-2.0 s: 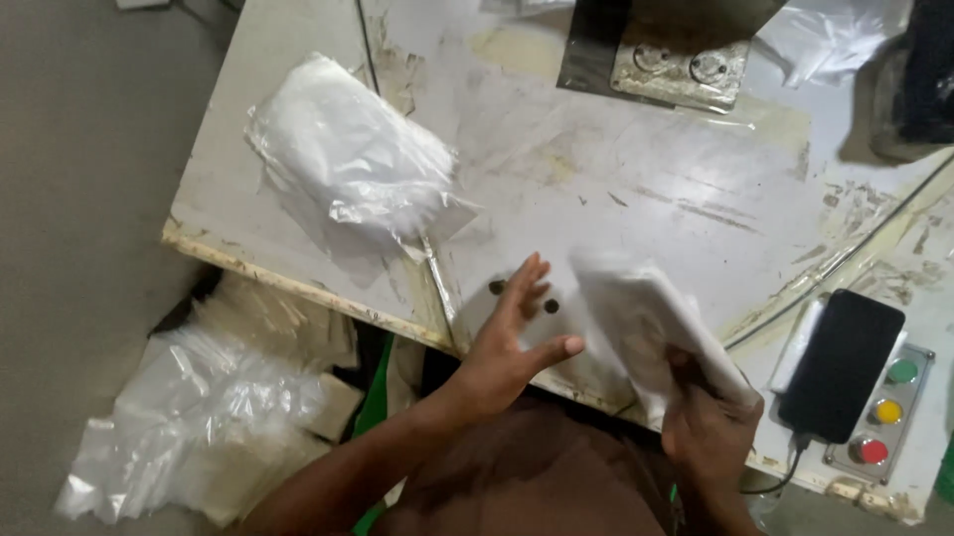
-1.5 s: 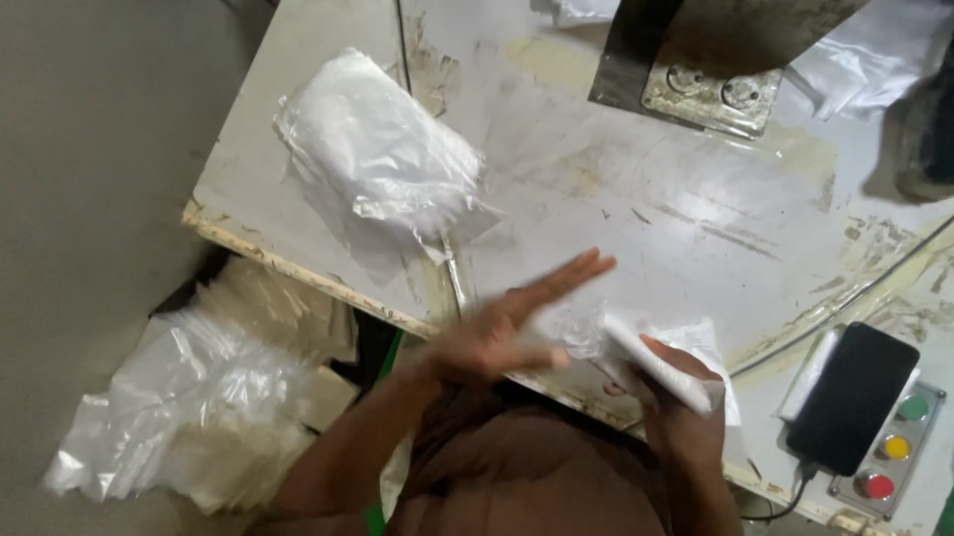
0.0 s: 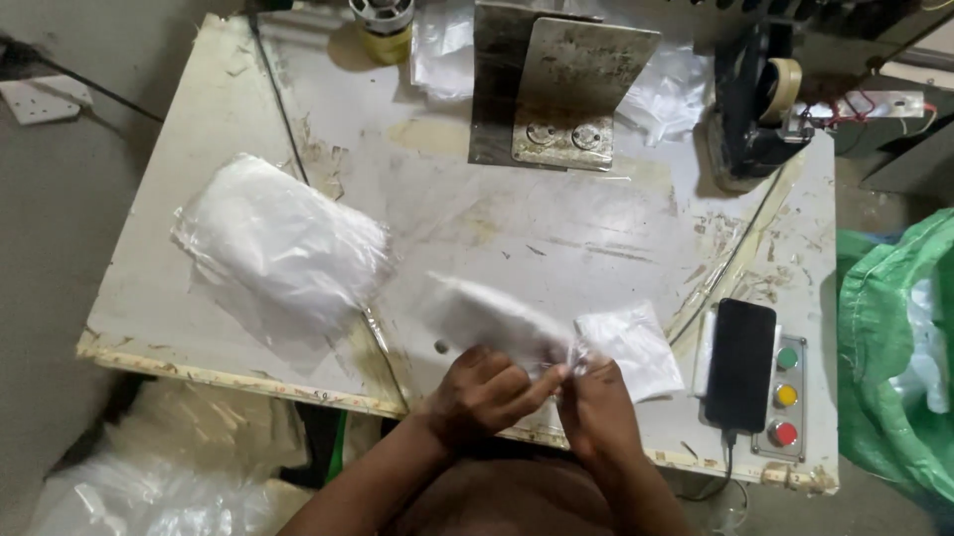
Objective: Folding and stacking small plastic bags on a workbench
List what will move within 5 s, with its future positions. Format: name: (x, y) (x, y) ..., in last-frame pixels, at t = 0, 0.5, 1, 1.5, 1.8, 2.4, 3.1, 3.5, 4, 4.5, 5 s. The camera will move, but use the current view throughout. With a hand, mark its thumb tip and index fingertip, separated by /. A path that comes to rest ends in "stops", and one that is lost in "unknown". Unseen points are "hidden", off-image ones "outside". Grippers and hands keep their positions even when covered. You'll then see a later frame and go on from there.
folded white plastic bag bundle: (499, 320) (531, 346) (507, 348) (519, 343) (520, 364) (537, 431) (546, 386) (535, 307) (546, 314) (566, 320) (645, 341)
left hand: (540, 384)/(563, 372) (524, 362)/(503, 301) (526, 371)/(506, 312) (487, 349)/(485, 314) (517, 359)/(506, 326) (526, 403)/(528, 360) (531, 341)/(545, 342) (520, 349)/(543, 325) (542, 352)/(556, 339) (579, 365)/(594, 356) (621, 326)/(629, 318)
right hand: (552, 349)/(542, 353) (547, 343)/(547, 359) (494, 392)/(505, 329) (536, 343)/(550, 292) (534, 356)/(531, 319) (547, 398)/(536, 381) (577, 344)/(566, 311) (809, 82)/(770, 122) (763, 168)/(753, 180) (595, 377)/(599, 373) (657, 363)/(686, 337)

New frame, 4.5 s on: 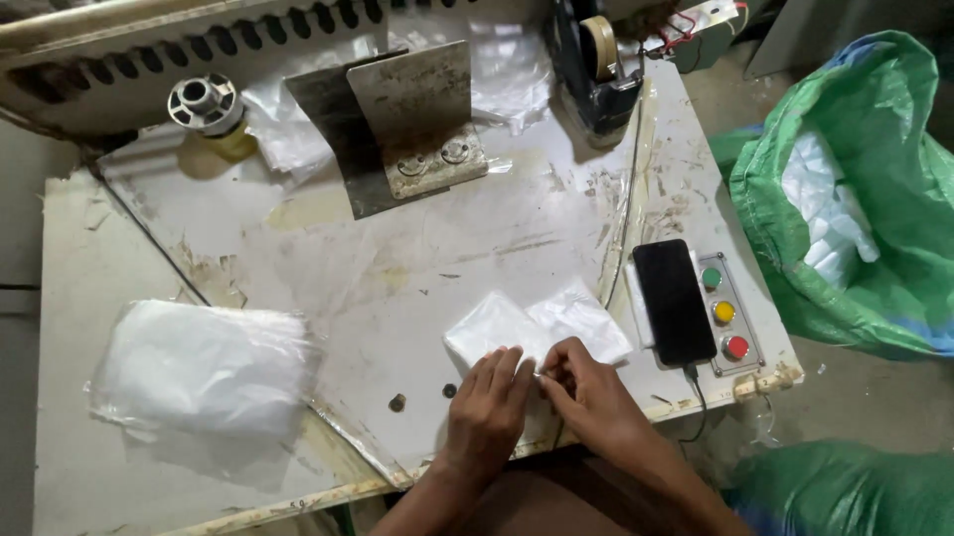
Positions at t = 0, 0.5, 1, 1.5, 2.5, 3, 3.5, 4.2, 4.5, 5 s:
folded white plastic bag bundle: (496, 335) (571, 329) (579, 358) outside hidden hidden hidden hidden hidden hidden
folded white plastic bag packet: (584, 325) (578, 340) (580, 368) outside hidden hidden hidden hidden hidden hidden
bundle of white plastic bags: (288, 127) (288, 127) (288, 127) (288, 127) (288, 127) (288, 127) (288, 127) (286, 86) (282, 64) (198, 85)
bundle of crinkled white plastic bags: (510, 71) (510, 71) (510, 71) (510, 71) (510, 71) (510, 71) (510, 71) (480, 35) (480, 27) (518, 43)
left hand: (520, 375)/(531, 361) (539, 326)/(548, 314) (581, 376)/(566, 342) (545, 345)/(550, 299) (469, 320)/(469, 302) (483, 339)/(481, 320) (270, 167)/(278, 180) (234, 53)/(260, 110) (309, 78)/(309, 86) (211, 103)/(190, 113)
right hand: (544, 378)/(547, 372) (590, 345)/(610, 309) (596, 380)/(599, 361) outside (520, 268)/(508, 244) (529, 307)/(516, 287) (560, 104)/(551, 129) outside/(490, 40) (467, 46)/(474, 53) (522, 66)/(540, 67)

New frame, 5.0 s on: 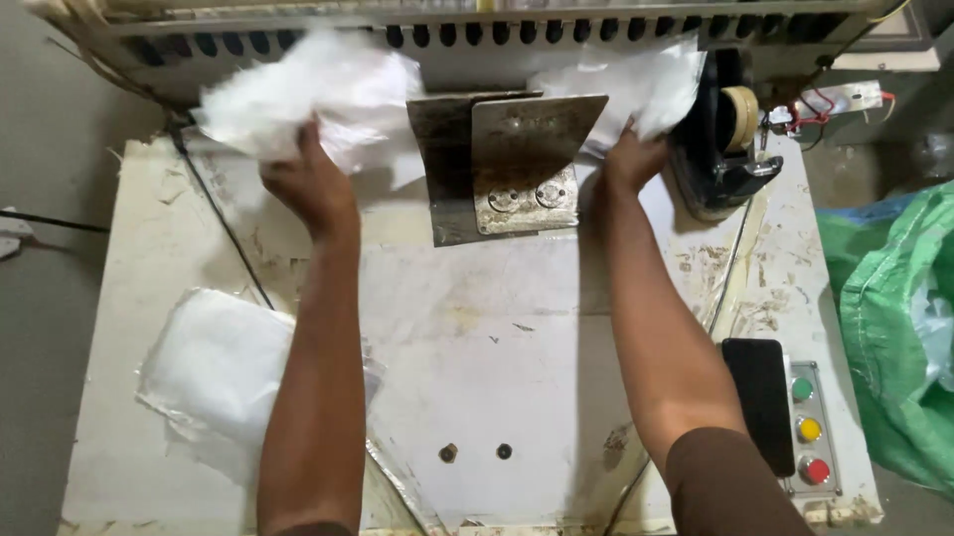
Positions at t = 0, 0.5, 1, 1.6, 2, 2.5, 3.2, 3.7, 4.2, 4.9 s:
bundle of white plastic bags: (310, 101) (336, 376) (445, 495) (560, 390) (592, 386) outside outside (564, 458) (596, 443) (530, 468)
bundle of crinkled white plastic bags: (626, 92) (637, 288) (627, 302) stops
left hand: (316, 118)/(291, 123) (343, 384)/(298, 339) outside/(438, 492) (456, 404)/(471, 368) (557, 477)/(533, 423) outside outside (531, 493)/(506, 414) (362, 459)/(347, 439) (468, 498)/(475, 485)
right hand: (623, 117)/(642, 121) (676, 311)/(688, 293) (739, 455)/(747, 449) (589, 418)/(591, 394) (595, 484)/(599, 435) outside/(587, 522) outside (579, 487)/(579, 470) (592, 462)/(593, 448) (548, 480)/(535, 455)

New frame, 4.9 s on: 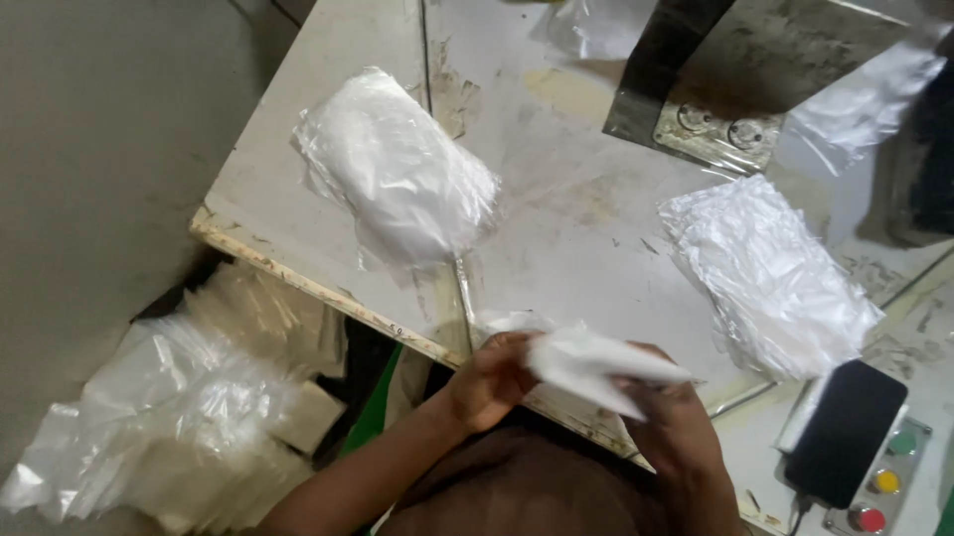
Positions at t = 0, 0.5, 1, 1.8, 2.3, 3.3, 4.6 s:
bundle of white plastic bags: (599, 369) (623, 330) (591, 323) (576, 353) (578, 375) (569, 427) (618, 336)
left hand: (542, 357)/(553, 351) (632, 404)/(658, 378) (664, 435)/(702, 419) (594, 377)/(609, 315) (598, 376)/(587, 314) (610, 403)/(618, 383) (640, 377)/(668, 368)
right hand: (622, 381)/(611, 361) (649, 382)/(663, 338) (635, 369)/(619, 361) (582, 387)/(603, 334) (631, 375)/(644, 336) (619, 407)/(617, 408) outside/(953, 225)

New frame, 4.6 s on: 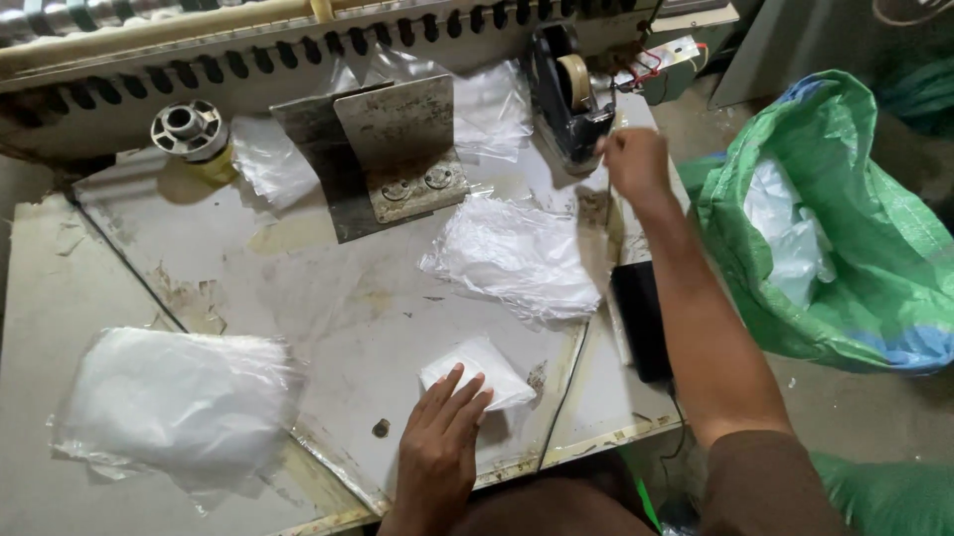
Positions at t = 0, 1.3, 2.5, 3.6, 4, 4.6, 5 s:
bundle of white plastic bags: (477, 375) (549, 324) stops
bundle of crinkled white plastic bags: (514, 258) (511, 271) (499, 504) (469, 478) (456, 418) (491, 352) (406, 470)
clear plastic wrapper bag: hidden hidden hidden hidden hidden (252, 477) (369, 505)
left hand: (479, 412)/(491, 390) (507, 279)/(514, 272) (455, 504)/(469, 505) (446, 466)/(438, 458) (421, 423)/(421, 391) (244, 447)/(249, 444) (380, 473)/(391, 432)
right hand: (611, 136)/(599, 148) (525, 252)/(544, 229) (536, 525)/(503, 505) (489, 475)/(473, 460) (496, 435)/(504, 421) (493, 361)/(488, 342) (429, 464)/(417, 436)

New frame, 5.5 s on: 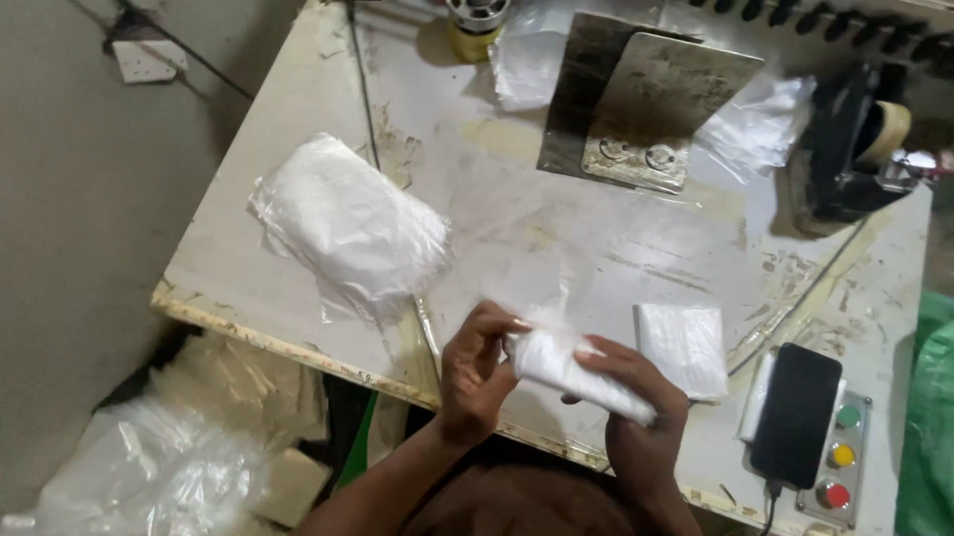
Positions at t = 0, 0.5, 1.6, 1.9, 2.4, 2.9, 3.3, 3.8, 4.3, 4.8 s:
bundle of crinkled white plastic bags: (578, 372) (571, 315) (556, 364) (565, 361) (552, 411) (564, 455) (558, 456) (603, 319) (603, 351) (637, 362)
clear plastic wrapper bag: (544, 339) (571, 315) (556, 364) (565, 361) (556, 397) (564, 455) (558, 456) (603, 319) (603, 351) (637, 362)
left hand: (527, 367)/(537, 340) (595, 414)/(620, 400) (553, 384)/(551, 327) (538, 372)/(537, 326) (552, 393)/(558, 361) (554, 424)/(566, 393) (558, 415)/(573, 373) (573, 354)/(611, 327) (585, 382)/(607, 368) (626, 407)/(637, 400)
right hand: (599, 383)/(582, 361) (606, 371)/(587, 356) (539, 403)/(551, 339) (579, 371)/(603, 323) (572, 390)/(572, 359) (571, 424)/(569, 413) (571, 414)/(563, 391) (868, 206)/(889, 176) (911, 141)/(880, 161) (690, 344)/(687, 329)

